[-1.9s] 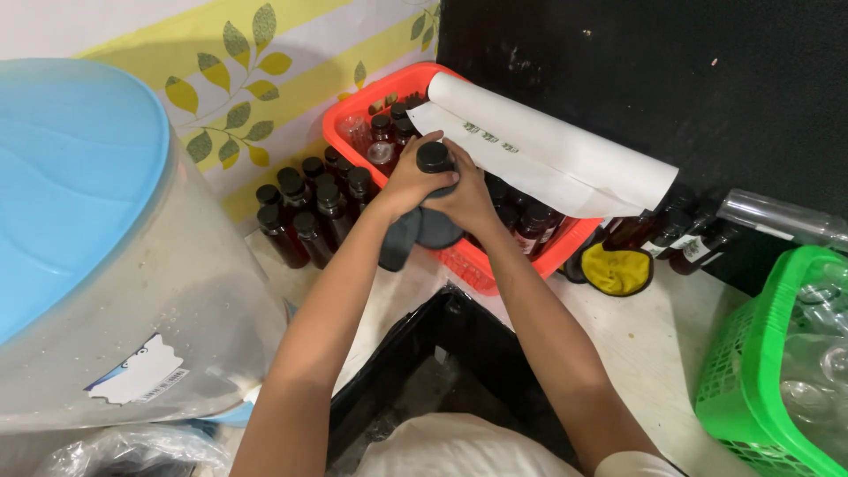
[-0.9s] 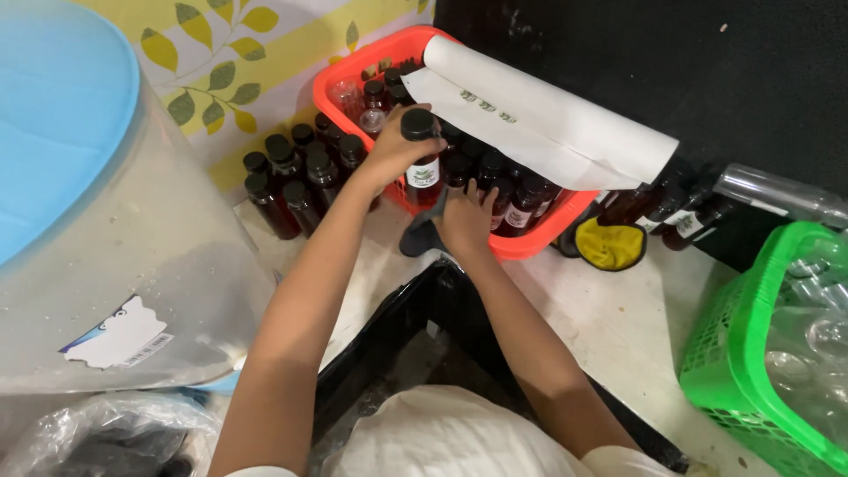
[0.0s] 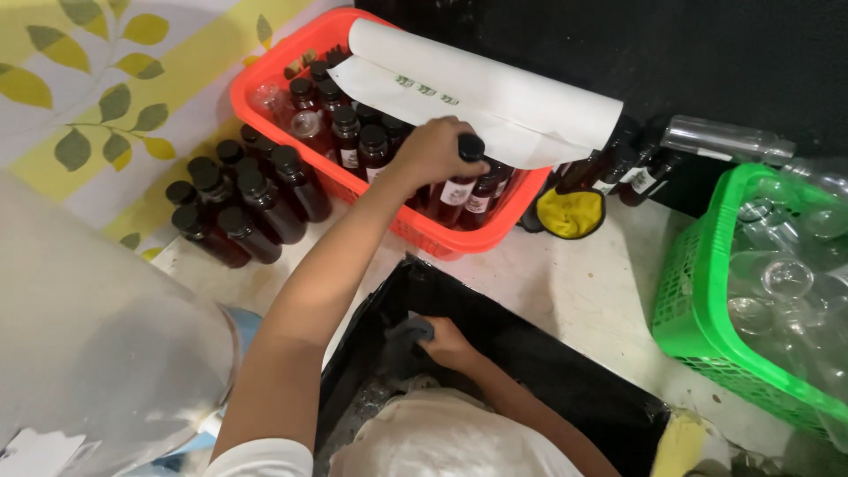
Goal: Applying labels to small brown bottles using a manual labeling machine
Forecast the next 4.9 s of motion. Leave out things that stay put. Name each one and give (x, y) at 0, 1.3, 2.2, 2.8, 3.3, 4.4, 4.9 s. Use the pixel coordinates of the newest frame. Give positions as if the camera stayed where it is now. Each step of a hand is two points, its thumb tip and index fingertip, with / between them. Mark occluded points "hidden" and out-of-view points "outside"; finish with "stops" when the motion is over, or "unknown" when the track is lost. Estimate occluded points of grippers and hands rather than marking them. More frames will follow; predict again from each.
brown bottle with black cap and white label: (457, 179) (481, 205) (477, 204) (465, 205) stops
brown bottle with black cap: (248, 235) (248, 235) (248, 235) (248, 235) (241, 231) (382, 170) (384, 149)
dark gray cloth: (404, 342) (400, 351) (399, 355) (397, 347) (391, 328) (422, 273) (396, 216)
left hand: (485, 172)/(474, 147) (492, 212)/(495, 187) (477, 214)/(480, 190) (460, 195)/(460, 151) (269, 218)/(213, 210) (401, 149)/(373, 120) (407, 146)/(387, 115)
right hand: (417, 336)/(407, 331) (411, 343)/(401, 331) (411, 348)/(404, 339) (405, 340)/(390, 315) (399, 325)/(412, 322) (408, 239)/(414, 208) (389, 175)/(399, 100)

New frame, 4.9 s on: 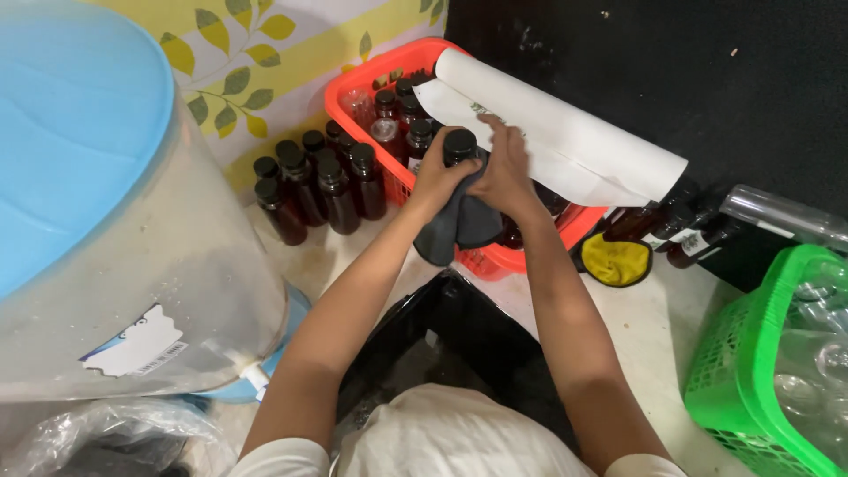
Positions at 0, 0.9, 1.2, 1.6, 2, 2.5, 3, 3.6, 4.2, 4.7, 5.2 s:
dark gray cloth: (457, 223) (439, 215) (443, 213) (445, 208) (441, 221) (442, 218) (434, 231) (439, 211) (440, 229) (428, 209) (431, 211)
left hand: (481, 161)/(468, 131) (487, 138)/(484, 134) (489, 142)/(485, 141) (487, 155)/(485, 152) (483, 156)/(483, 155) (484, 155)/(482, 151) (482, 162)/(474, 150) (476, 160)/(470, 149) (475, 160)/(469, 151) (470, 159)/(467, 152) (473, 152)/(471, 149)
right hand: (459, 184)/(484, 118) (435, 196)/(457, 168) (430, 182)/(476, 138) (432, 172)/(464, 123) (435, 200)/(461, 157) (425, 182)/(495, 109) (422, 204)/(468, 167) (428, 184)/(471, 133) (426, 204)/(455, 160) (431, 180)/(436, 148) (436, 180)/(458, 142)

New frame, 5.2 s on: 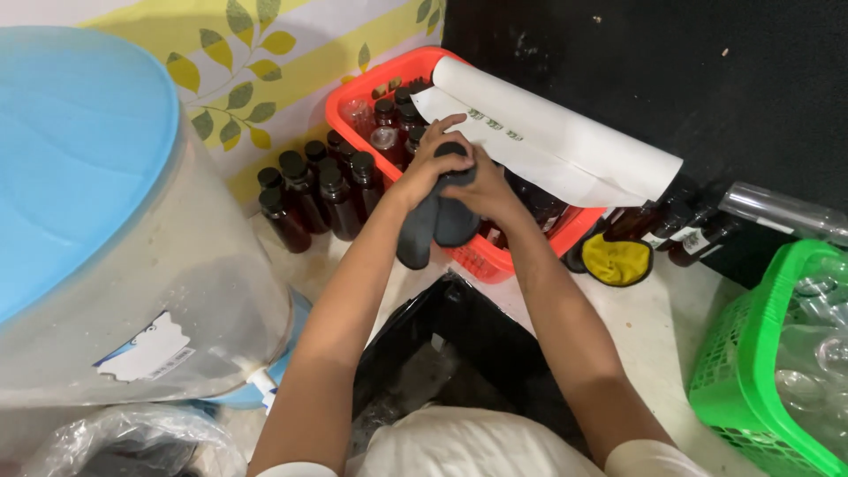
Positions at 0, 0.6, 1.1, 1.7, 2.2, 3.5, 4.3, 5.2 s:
dark gray cloth: (435, 220) (438, 236) (443, 241) (431, 239) (439, 236) (440, 224) stops
right hand: (439, 189)/(459, 151) (437, 221)/(465, 180) (436, 217)/(460, 179) (426, 221)/(457, 202) (426, 210)/(460, 171) (435, 191)/(437, 170) (434, 187)/(449, 149) (473, 191)/(480, 171)

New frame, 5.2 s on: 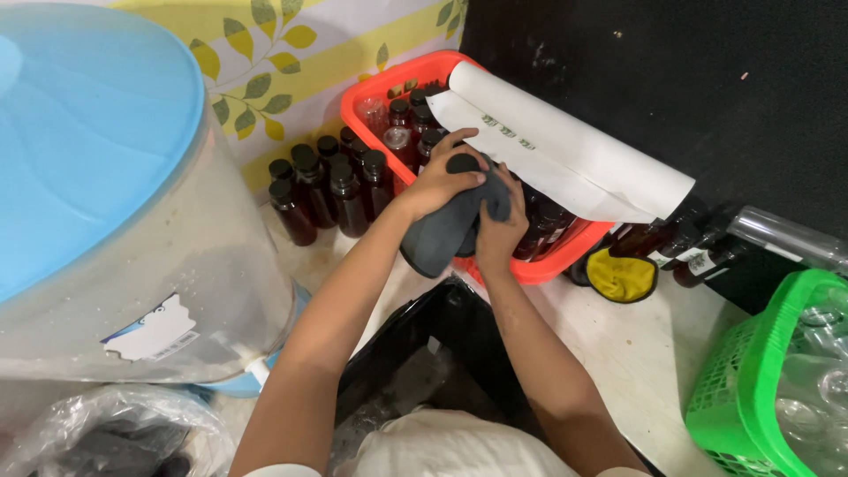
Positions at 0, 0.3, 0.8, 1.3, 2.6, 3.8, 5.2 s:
brown bottle with black cap: (462, 174) (465, 188) (469, 185) (468, 192) (476, 176) (470, 177) (472, 186)
dark gray cloth: (448, 225) (447, 239) (449, 235) (446, 261) (453, 229) (449, 234) (456, 251)
right hand: (482, 195)/(490, 177) (449, 226)/(488, 187) (438, 210)/(464, 173) (446, 228)/(470, 201) (443, 194)/(477, 162) (442, 210)/(452, 187) (445, 220)/(478, 179)

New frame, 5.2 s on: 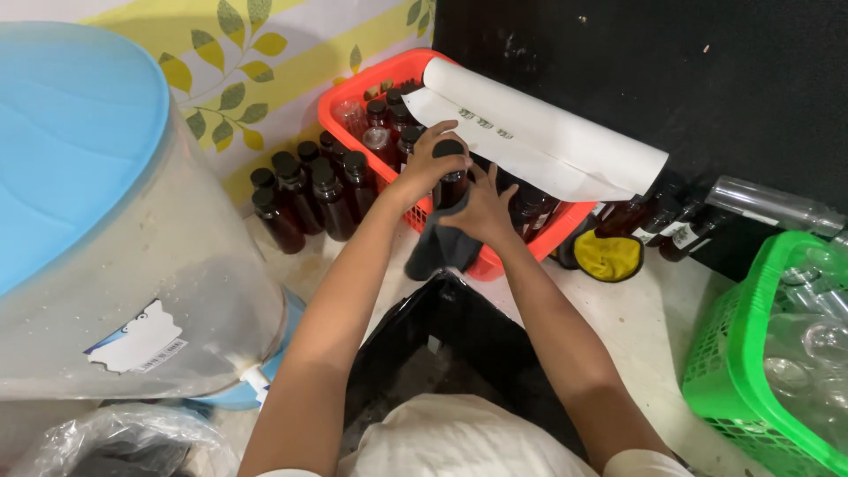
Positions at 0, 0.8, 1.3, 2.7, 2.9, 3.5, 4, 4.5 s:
brown bottle with black cap: (449, 180) (450, 183) (457, 168) (451, 165) (451, 177) (449, 165) (452, 174) (454, 161)
dark gray cloth: (440, 246) (448, 259) (443, 216) (443, 222) (432, 237) (437, 224) (429, 234) (440, 222)
right hand: (426, 216)/(456, 173) (434, 236)/(452, 207) (432, 188)/(454, 147) (418, 189)/(442, 163) (429, 218)/(444, 192) (420, 194)/(441, 175) (424, 209)/(446, 198) (424, 192)/(457, 164)

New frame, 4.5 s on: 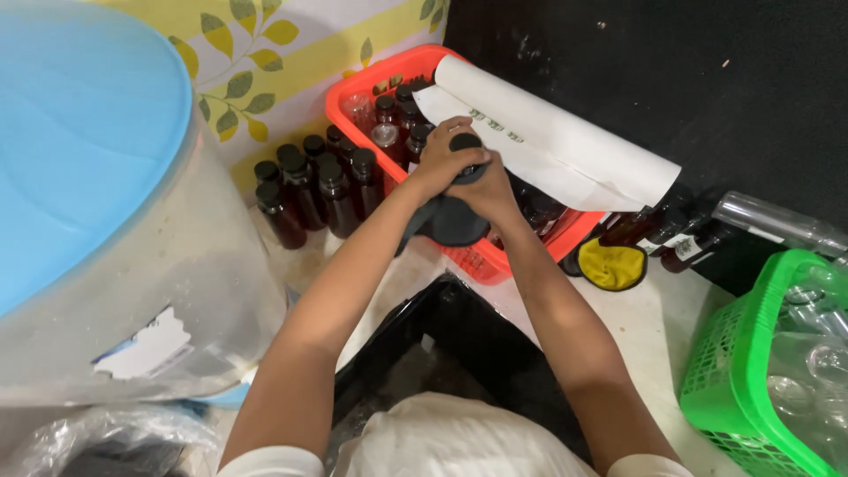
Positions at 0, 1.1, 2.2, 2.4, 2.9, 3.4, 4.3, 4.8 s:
brown bottle with black cap: (466, 160) (460, 159) (462, 174) (458, 176) (459, 170) (461, 173) (461, 169) (458, 166)
dark gray cloth: (449, 221) (451, 222) (441, 227) (437, 245) (437, 226) (451, 239) (450, 238) (444, 225)
right hand: (435, 190)/(468, 163) (451, 189)/(441, 161) (433, 210)/(450, 169) (441, 218)/(467, 189) (432, 199)/(470, 174) (424, 212)/(455, 169) (435, 206)/(473, 173) (434, 199)/(443, 172)

